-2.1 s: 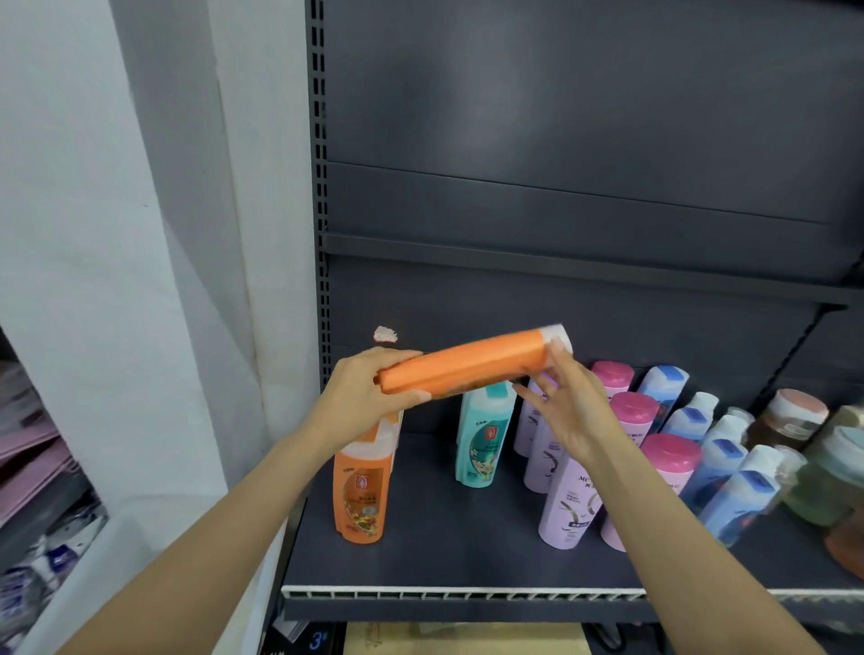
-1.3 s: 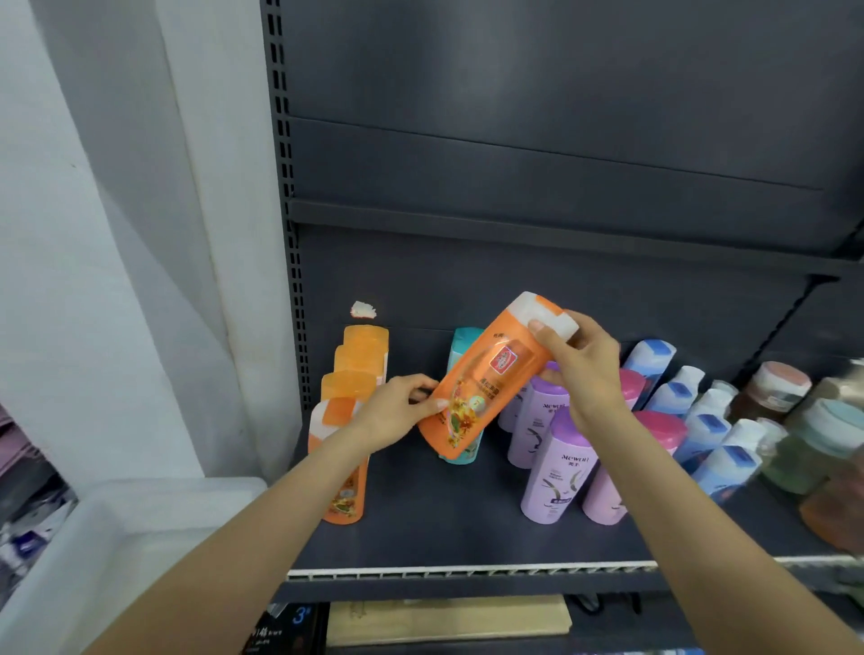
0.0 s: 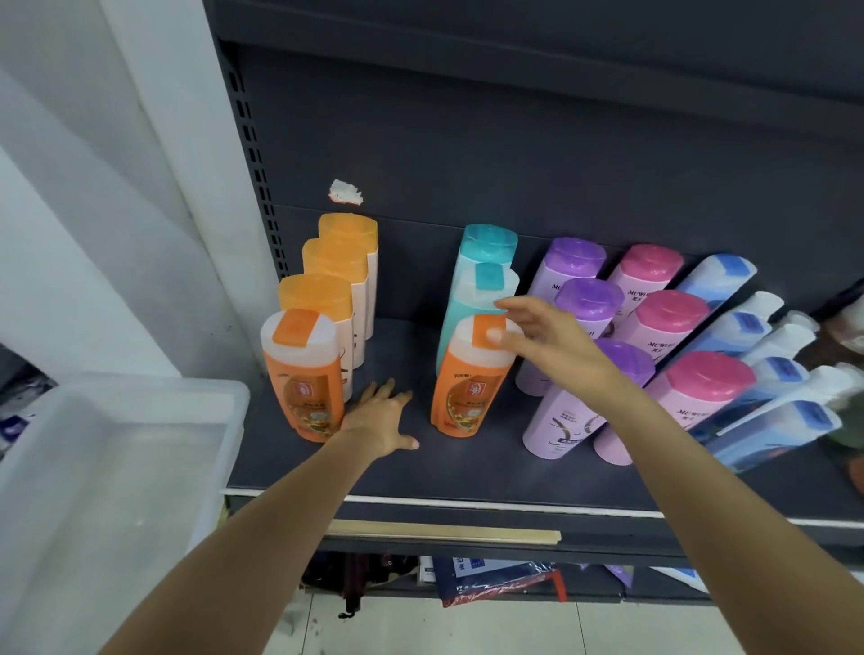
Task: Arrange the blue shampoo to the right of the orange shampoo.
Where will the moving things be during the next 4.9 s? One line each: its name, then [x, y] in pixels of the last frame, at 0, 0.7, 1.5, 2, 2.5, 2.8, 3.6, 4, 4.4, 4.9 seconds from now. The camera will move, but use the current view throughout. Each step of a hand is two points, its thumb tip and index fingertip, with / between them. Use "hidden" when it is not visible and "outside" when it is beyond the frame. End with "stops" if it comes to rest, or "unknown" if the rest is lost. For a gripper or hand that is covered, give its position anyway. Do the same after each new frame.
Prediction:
turquoise shampoo bottle with white and teal cap: [471, 308] [481, 294] [543, 182] [545, 190] [530, 188] [504, 198] [552, 215] [523, 259] [489, 285] [485, 300]
left hand: [415, 439]/[409, 385] [477, 318]/[478, 316] [497, 242]/[482, 191] [480, 228]/[475, 148] [452, 215]/[398, 90] [444, 242]/[404, 76] [458, 204]/[444, 249] [485, 321]/[480, 316] stops
right hand: [490, 334]/[489, 306] [484, 294]/[490, 258] [624, 137]/[646, 71] [635, 139]/[628, 136] [652, 201]/[658, 166] [615, 242]/[616, 196] [641, 184]/[668, 154] [531, 225]/[557, 192] [484, 276]/[499, 240] [485, 300]/[492, 264]

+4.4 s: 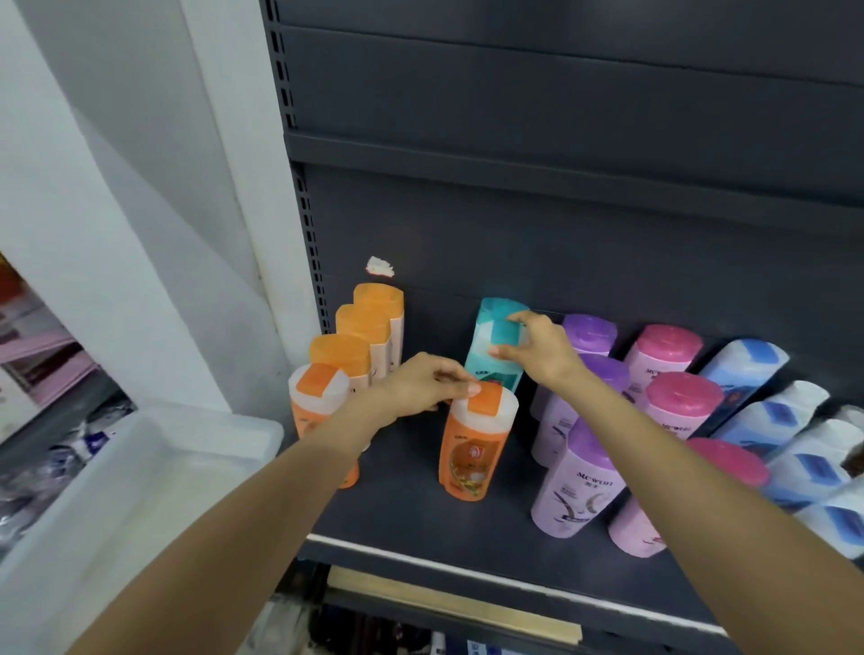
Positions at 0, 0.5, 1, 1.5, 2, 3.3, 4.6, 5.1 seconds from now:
turquoise shampoo bottle with white and teal cap: [495, 354] [492, 367] [493, 374] stops
pale blue shampoo bottle with teal cap: [497, 311] [497, 311] [497, 311] [497, 311] [498, 324] [609, 192] [614, 218] [600, 196]
left hand: [480, 386]/[481, 386] [478, 384]/[479, 383] [470, 334]/[471, 332] [483, 338]/[479, 343] [483, 342]/[481, 344] [547, 245]/[531, 192] [541, 260]/[549, 147] [507, 198]/[472, 174]
right hand: [489, 346]/[508, 313] [490, 367]/[501, 334] [513, 338]/[516, 317] [502, 326]/[516, 292] [500, 327]/[512, 300] [645, 168]/[642, 150] [658, 238]/[652, 207] [661, 223]/[657, 187]

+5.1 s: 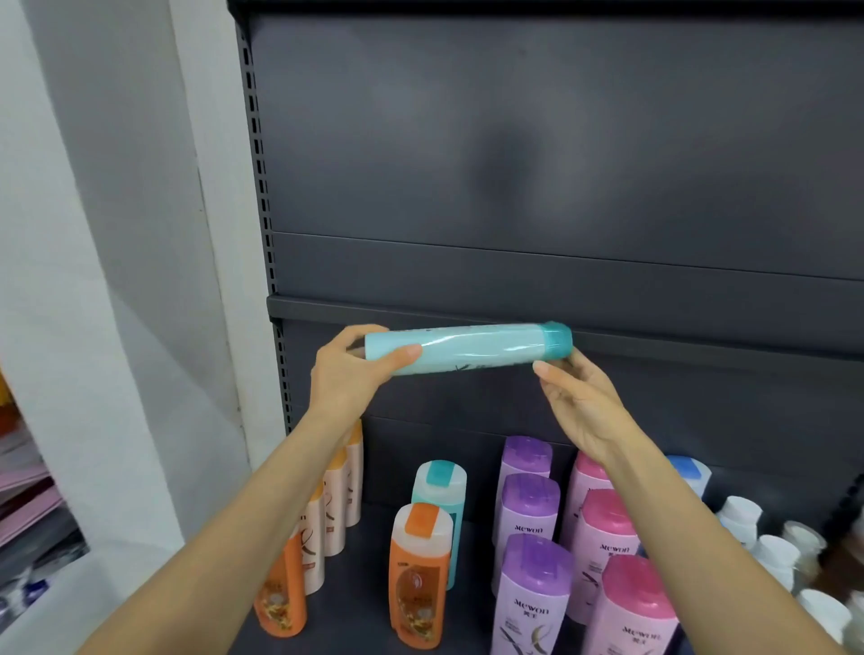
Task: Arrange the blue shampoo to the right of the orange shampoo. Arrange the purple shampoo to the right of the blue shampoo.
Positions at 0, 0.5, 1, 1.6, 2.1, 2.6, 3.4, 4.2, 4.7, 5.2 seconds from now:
pale blue shampoo bottle with teal cap: [468, 347] [467, 363] [457, 382] [442, 441] [444, 449] [448, 470] stops
purple shampoo bottle: [531, 604] [531, 604] [531, 604] [531, 604] [531, 604] [531, 604] [523, 609] [537, 482] [551, 490] [540, 487]
left hand: [414, 347]/[391, 330] [412, 371]/[413, 416] [432, 436]/[428, 427] [436, 464]/[435, 461] [436, 463]/[433, 462] [451, 466]/[449, 454] [440, 538]/[446, 504] [496, 541]/[473, 470] [494, 547]/[498, 461] [462, 563]/[461, 464]
right hand: [534, 362]/[532, 335] [505, 316]/[534, 303] [459, 357]/[480, 329] [436, 441]/[452, 414] [444, 460]/[455, 437] [509, 461]/[499, 439] [525, 577]/[532, 529] [580, 460]/[590, 459] [593, 474]/[603, 458] [631, 504]/[612, 472]

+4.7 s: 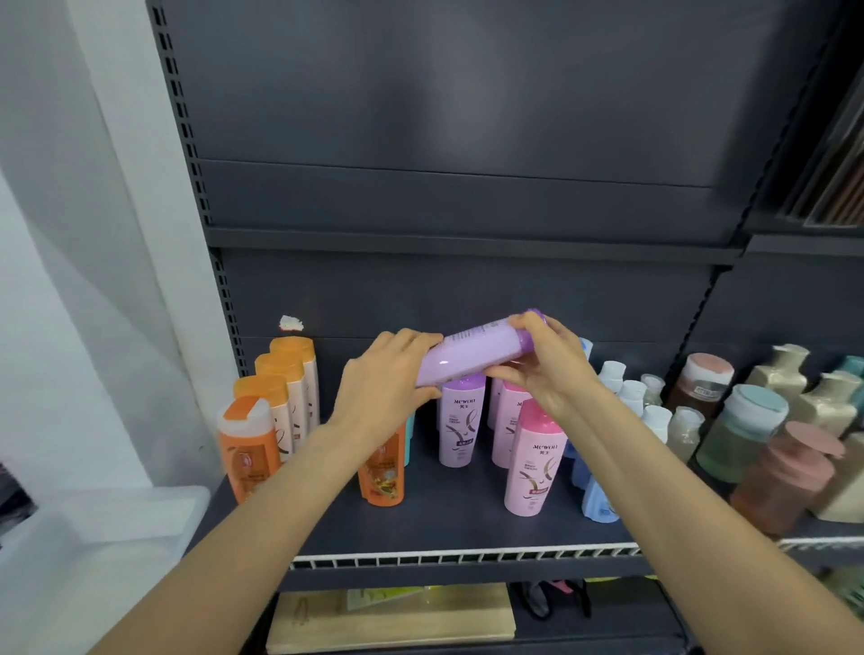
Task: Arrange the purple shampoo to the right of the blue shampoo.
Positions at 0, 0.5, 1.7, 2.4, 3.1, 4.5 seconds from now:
purple shampoo bottle: [478, 350] [470, 347] [437, 358] [460, 360] [464, 434] [465, 452]
purple shampoo bottle: [460, 419] [460, 419] [460, 419] [460, 419] [460, 419] [459, 397]
left hand: [440, 386]/[437, 327] [418, 397]/[411, 332] [367, 360]/[374, 359] [412, 393]/[408, 401] [390, 405]/[405, 383] [406, 380]/[398, 355]
right hand: [505, 321]/[512, 317] [529, 337]/[517, 324] [497, 323]/[506, 332] [484, 317]/[503, 304] [462, 414]/[464, 371] [454, 385]/[454, 356]

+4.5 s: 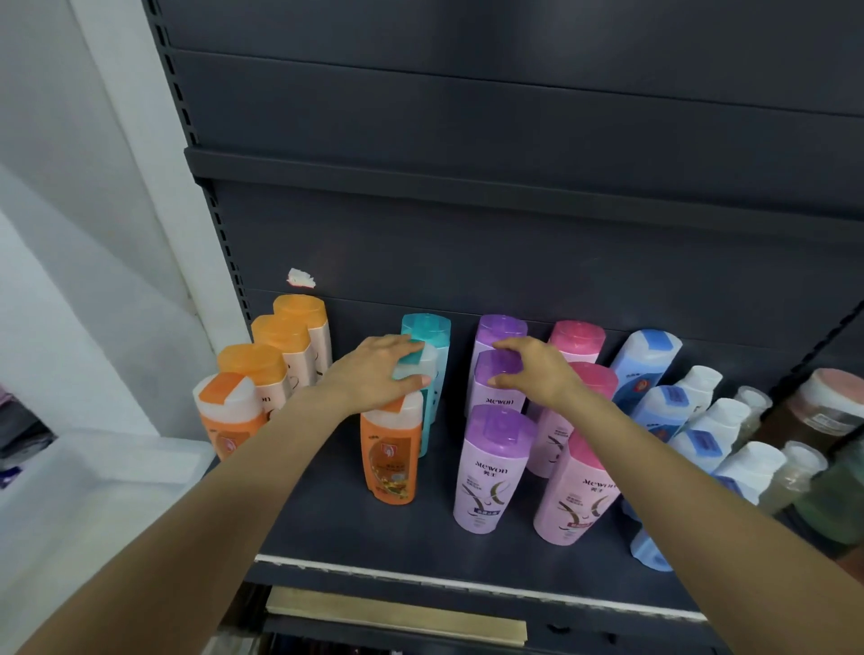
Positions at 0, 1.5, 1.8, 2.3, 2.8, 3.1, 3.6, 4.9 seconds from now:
purple shampoo bottle: [495, 390] [572, 281] [557, 286] [534, 277] [514, 281] [520, 275] [520, 273] [499, 394]
left hand: [427, 373]/[422, 335] [513, 315]/[511, 250] [495, 299]/[470, 243] [484, 303]/[468, 231] [453, 264]/[435, 251] [442, 275]/[430, 250] [441, 282]/[446, 304] [430, 358]/[433, 332]
right hand: [490, 382]/[495, 342] [610, 245]/[618, 240] [628, 259]/[640, 235] [601, 293]/[609, 250] [577, 296]/[578, 269] [590, 266]/[604, 291] [597, 245]/[588, 245] [495, 389]/[505, 357]

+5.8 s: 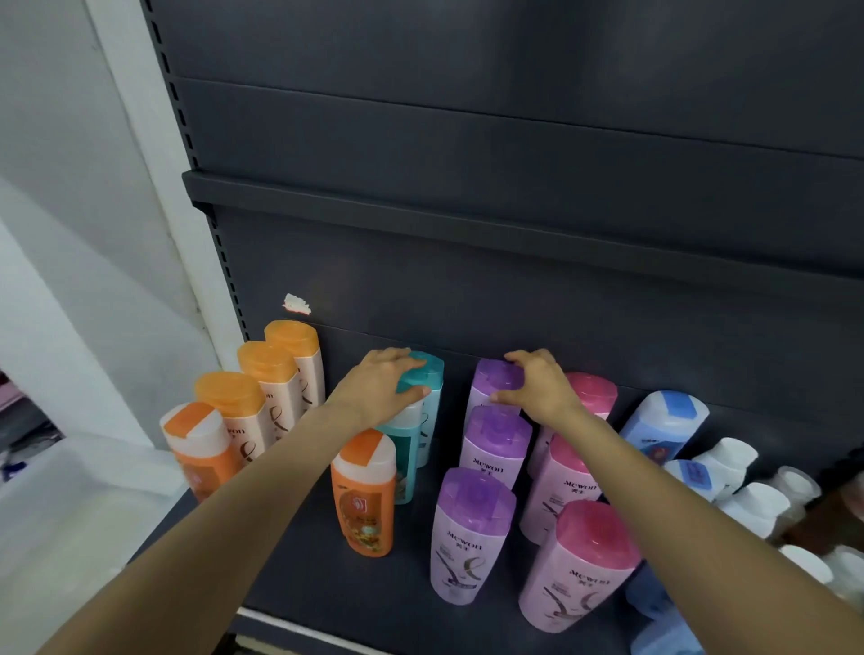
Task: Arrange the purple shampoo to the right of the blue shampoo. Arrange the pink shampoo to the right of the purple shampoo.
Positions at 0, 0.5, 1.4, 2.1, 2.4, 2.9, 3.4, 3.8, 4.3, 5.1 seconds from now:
purple shampoo bottle: [493, 392] [510, 375] [573, 342] [550, 349] [548, 351] [540, 342] [557, 315] [514, 364] [501, 393] [503, 397]
left hand: [425, 384]/[423, 350] [432, 378]/[433, 349] [481, 365]/[471, 302] [450, 364]/[446, 284] [466, 363]/[454, 286] [452, 337]/[456, 347] [463, 351]/[463, 338] [421, 371]/[423, 342] [420, 379]/[425, 352] [461, 397]/[467, 373]
right hand: [491, 397]/[506, 354] [508, 352]/[519, 317] [595, 283]/[611, 286] [591, 386]/[631, 303] [623, 346]/[612, 335] [613, 314]/[611, 304] [583, 271]/[614, 247] [509, 346]/[529, 315] [501, 389]/[511, 355] [529, 399]/[534, 365]

